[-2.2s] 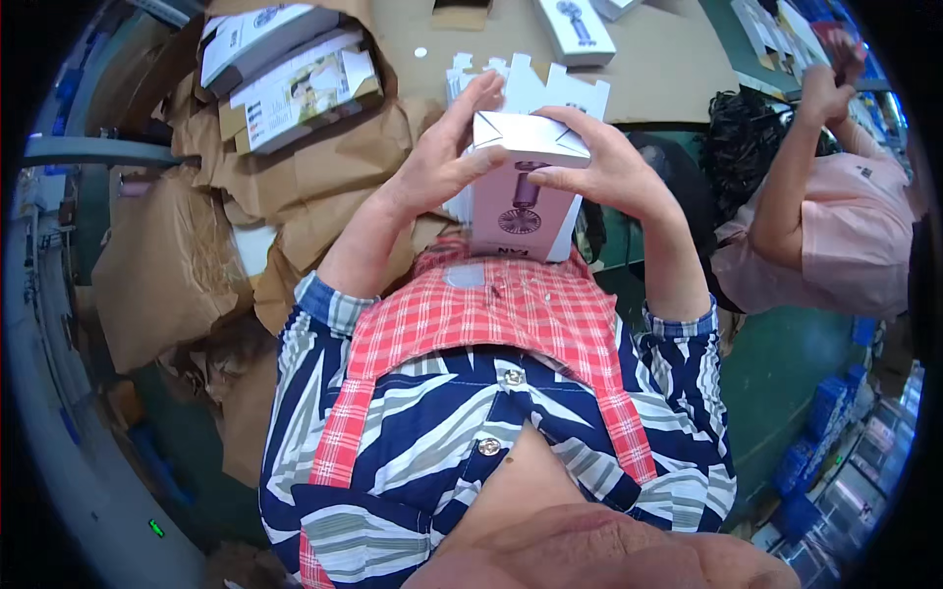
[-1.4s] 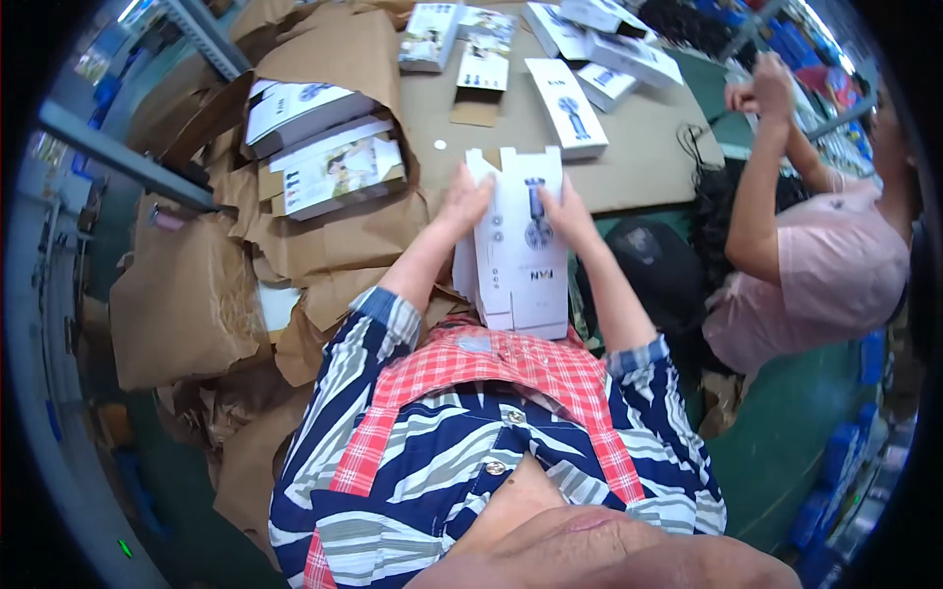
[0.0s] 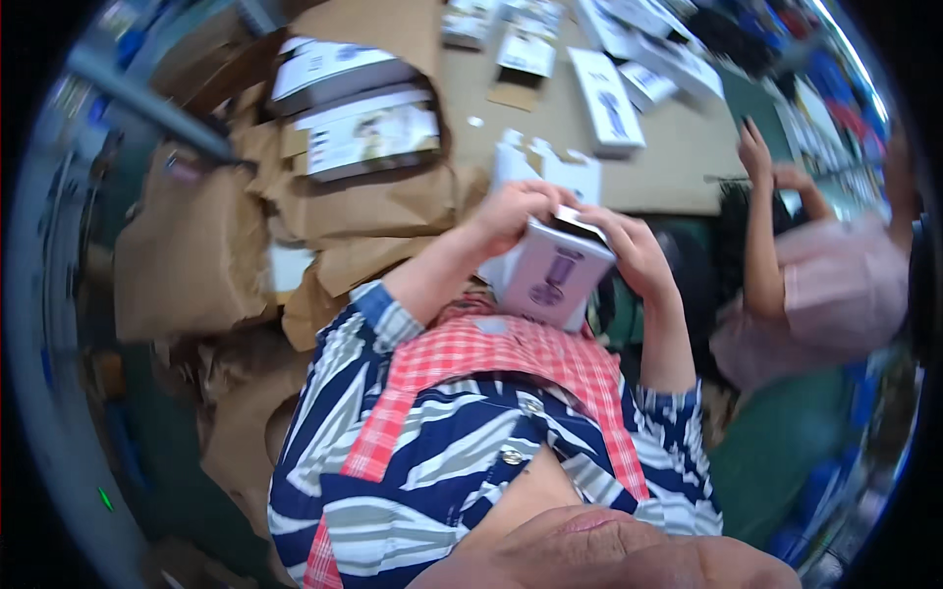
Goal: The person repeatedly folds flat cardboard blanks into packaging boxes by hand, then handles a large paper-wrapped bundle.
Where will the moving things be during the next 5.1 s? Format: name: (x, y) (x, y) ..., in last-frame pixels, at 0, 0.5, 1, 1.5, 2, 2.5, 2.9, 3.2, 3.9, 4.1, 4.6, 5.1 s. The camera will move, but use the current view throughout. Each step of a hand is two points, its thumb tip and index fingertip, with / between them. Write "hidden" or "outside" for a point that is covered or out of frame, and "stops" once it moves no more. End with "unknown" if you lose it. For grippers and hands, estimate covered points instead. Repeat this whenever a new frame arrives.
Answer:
white fan packaging box: (557, 269) (566, 257) (708, 148) stops
white fan packaging box: hidden (580, 177) (552, 238) (571, 261) (584, 272) (586, 283) (616, 151) (703, 65) stops
white fan packaging box: hidden hidden hidden hidden (593, 176) (593, 176) (593, 176) (563, 239) (566, 253) (565, 263) (570, 272) (590, 138)
left hand: (550, 213)/(560, 214) (529, 199)/(547, 180) (529, 167)/(495, 139) (551, 206)/(578, 181) (578, 197)/(592, 176) (577, 229)/(592, 237) (479, 138)/(478, 118) (537, 170)/(511, 144) (558, 203)/(572, 170) (558, 203)/(571, 166) (558, 213)/(571, 221) (481, 139)/(488, 126)
right hand: (600, 229)/(581, 220) (572, 262)/(569, 195) (567, 180)/(593, 165) (593, 186)/(614, 162) (611, 225)/(594, 211) (601, 248)/(600, 221) (691, 168)/(680, 152) (576, 182)/(602, 162) (591, 187)/(583, 177) (609, 206)/(587, 192) (591, 236)/(582, 209) (643, 161)/(650, 139)

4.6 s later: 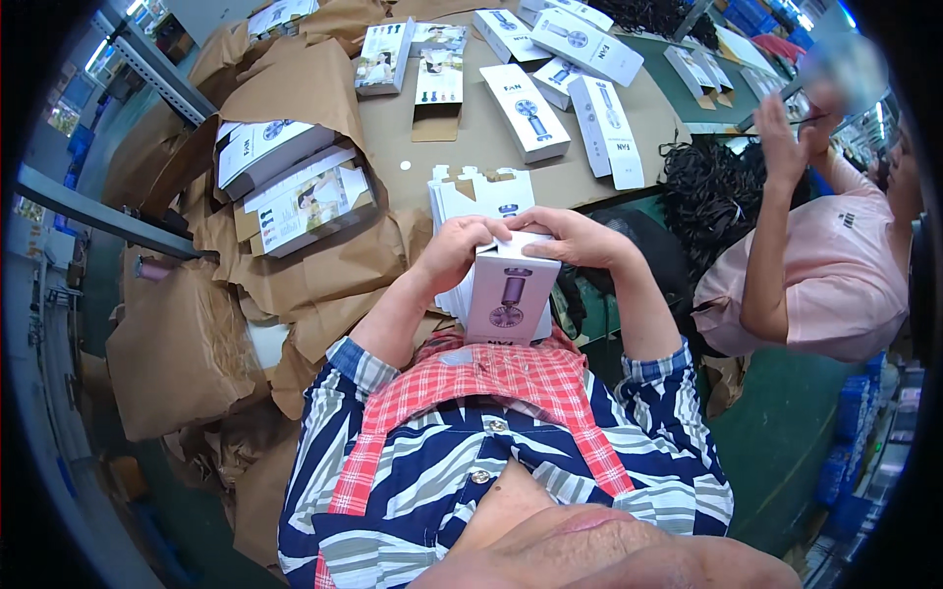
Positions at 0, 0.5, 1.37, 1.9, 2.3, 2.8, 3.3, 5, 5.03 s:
white fan packaging box: (511, 290) (502, 155) (570, 42) (570, 42) (570, 42) (570, 42) hidden hidden hidden
white fan packaging box: (494, 194) (494, 194) (514, 259) (506, 269) (493, 278) (489, 290) (494, 191) (565, 42) (565, 42)
white fan packaging box: hidden hidden hidden (578, 232) (578, 232) (578, 232) (578, 232) (477, 278) (475, 280)
left hand: (489, 236)/(502, 241) (401, 188)/(406, 173) (446, 210)/(424, 190) (481, 216)/(497, 192) (456, 227)/(466, 193) (452, 245)/(469, 242) (384, 187)/(395, 171) (451, 223)/(462, 195) (450, 229)/(462, 204)
right hand: (527, 249)/(512, 225) (559, 160)/(562, 136) (512, 223)/(543, 175) (527, 194)/(527, 174) (504, 231)/(490, 218) (493, 249)/(483, 238) (559, 178)/(566, 147) (499, 224)/(480, 215) (496, 225)/(478, 211)

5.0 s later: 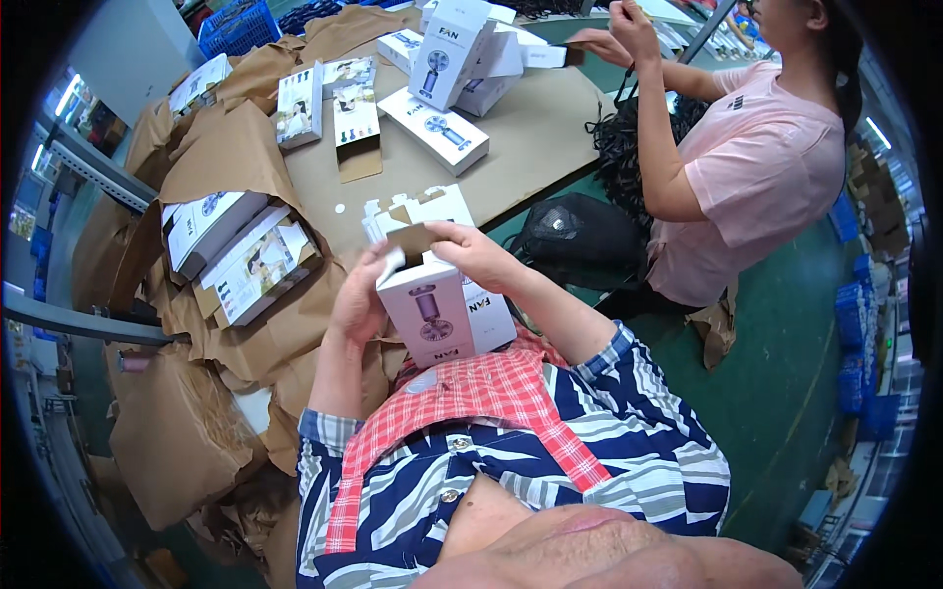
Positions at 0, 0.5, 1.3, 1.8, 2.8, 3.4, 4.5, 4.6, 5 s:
white fan packaging box: (427, 306) (434, 315) (455, 53) (455, 53) (455, 53) (455, 53) hidden hidden hidden
white fan packaging box: (483, 302) (483, 302) (449, 274) (451, 290) (450, 307) (442, 283) (472, 66) stops
white fan packaging box: hidden hidden hidden hidden (503, 299) (503, 299) (434, 287) stops
left hand: (388, 265)/(395, 237) (392, 273)/(410, 274) (390, 235)/(369, 225) (380, 252)/(384, 222) (400, 268)/(412, 272) (346, 239)/(345, 221) (378, 271)/(330, 248) (366, 270)/(345, 249) (381, 243)/(392, 215)
right hand: (430, 250)/(411, 241) (426, 277)/(418, 253) (436, 224)/(449, 197) (423, 233)/(432, 196) (438, 265)/(430, 252) (428, 241)/(406, 204) (440, 270)/(452, 209) (446, 281)/(441, 239) (441, 220)/(447, 183)

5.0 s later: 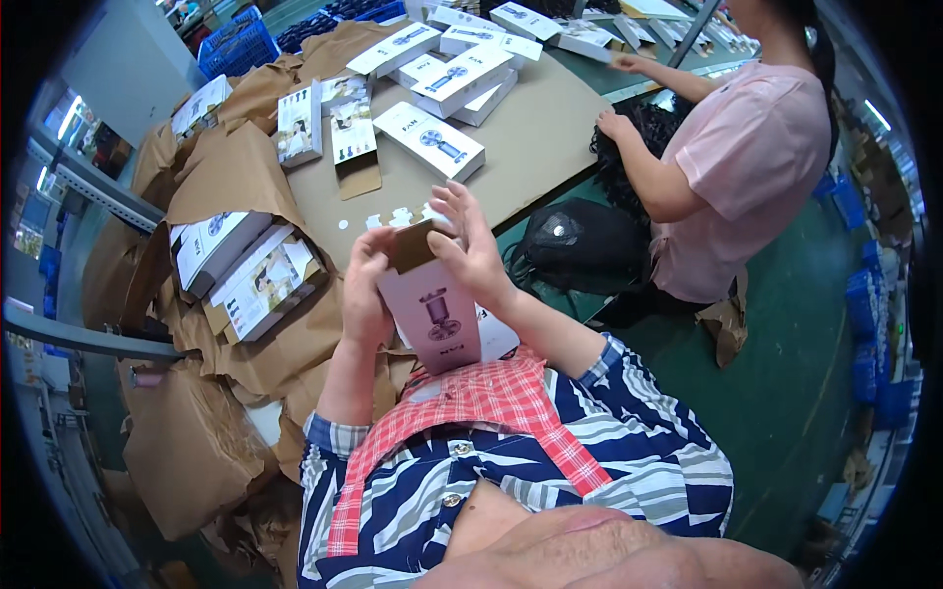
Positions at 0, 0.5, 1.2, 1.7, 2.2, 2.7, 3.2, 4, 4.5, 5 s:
white fan packaging box: (433, 308) (432, 323) (433, 324) (413, 63) (417, 44) (417, 44) (417, 44) (417, 44) hidden hidden
white fan packaging box: (494, 336) (494, 336) (494, 336) (494, 336) (438, 306) (443, 303) (449, 316) (456, 312) (460, 318) (418, 77)
white fan packaging box: hidden hidden hidden hidden hidden (419, 235) (419, 235) (419, 235) (419, 235) (451, 287)
left hand: (379, 261)/(388, 231) (397, 283)/(401, 240) (406, 296)/(419, 286) (349, 252)/(334, 239) (375, 278)/(364, 258) (378, 280)/(350, 262) (380, 285)/(370, 243) (424, 262)/(433, 239) (432, 281)/(449, 278) (370, 248)/(353, 237)
right hand: (435, 236)/(442, 197) (439, 264)/(422, 264) (436, 286)/(422, 265) (457, 178)/(475, 160) (441, 258)/(436, 225) (453, 266)/(454, 221) (448, 288)/(430, 259) (466, 261)/(449, 237) (463, 278)/(454, 253) (467, 187)/(485, 167)

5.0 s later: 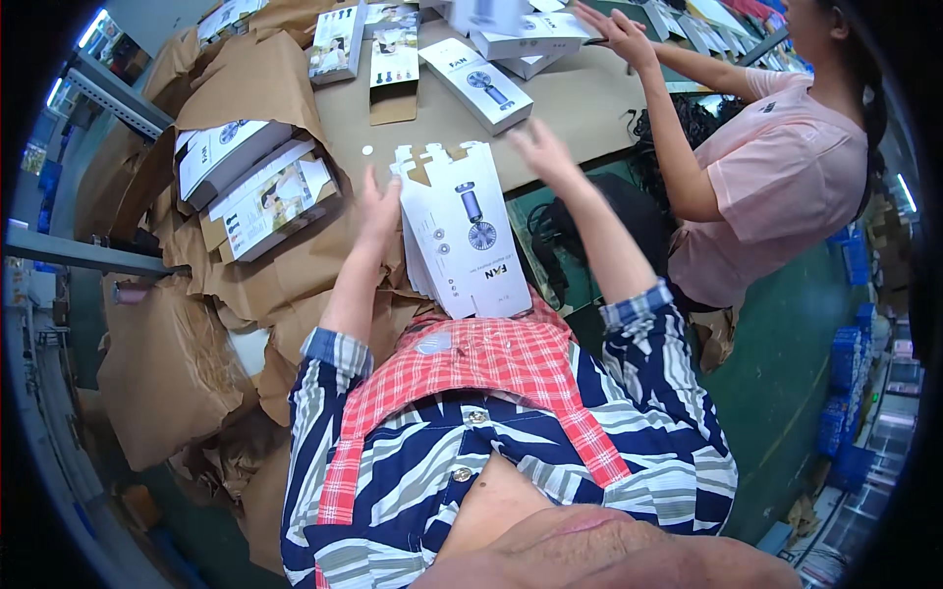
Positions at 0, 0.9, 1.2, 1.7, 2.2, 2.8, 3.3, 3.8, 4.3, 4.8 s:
white fan packaging box: (467, 236) (458, 249) (465, 260) (467, 265) (479, 256) hidden hidden hidden hidden hidden
white fan packaging box: hidden hidden (463, 161) (463, 161) (463, 161) (470, 236) (476, 238) (452, 245) (452, 261) (470, 270)
left hand: (394, 179)/(377, 164) (423, 186)/(433, 157) (442, 199)/(446, 161) (429, 212)/(446, 213) (463, 248)/(457, 196) (426, 176)/(395, 157) (421, 203)/(375, 169) (424, 180)/(434, 157) (429, 189)/(445, 168) (448, 220)/(465, 223)
right hand: (510, 135)/(530, 121) (461, 171)/(455, 157) (481, 197)/(464, 191) (479, 219)/(460, 202) (482, 219)/(465, 187) (454, 175)/(478, 148) (485, 186)/(501, 150) (477, 164)/(482, 138) (472, 203)/(457, 186) (478, 225)/(466, 200)

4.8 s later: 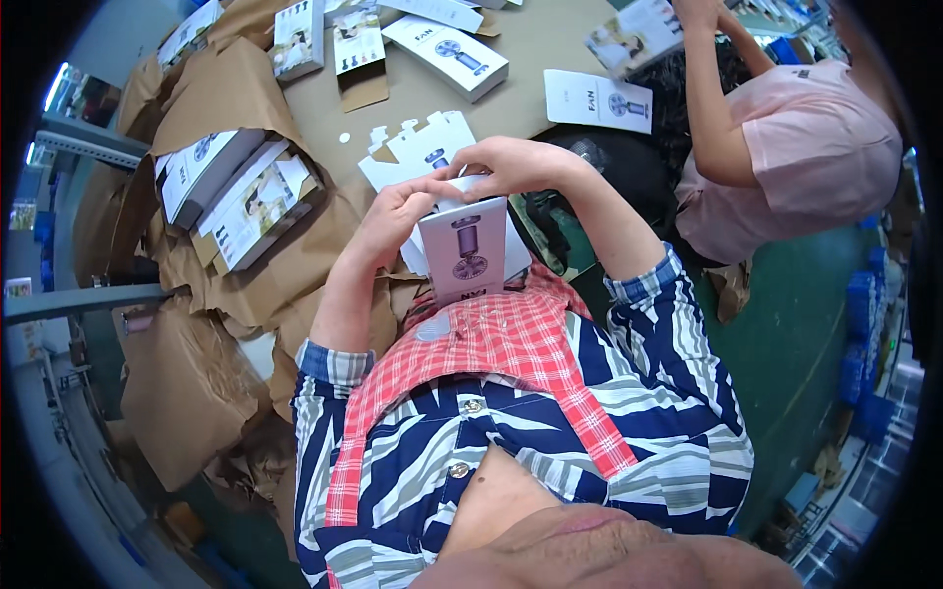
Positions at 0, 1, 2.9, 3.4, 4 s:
white fan packaging box: (430, 149) (466, 237) outside hidden hidden
white fan packaging box: hidden (436, 151) (459, 201) (456, 233) (452, 239)
left hand: (431, 199)/(451, 199) (406, 196)/(409, 171) (383, 147)/(363, 137) (392, 185)/(390, 163) (412, 189)/(411, 151)
right hand: (465, 199)/(450, 175) (467, 200)/(468, 202) (479, 113)/(491, 101) (471, 174)/(466, 178) (456, 162)/(438, 168)

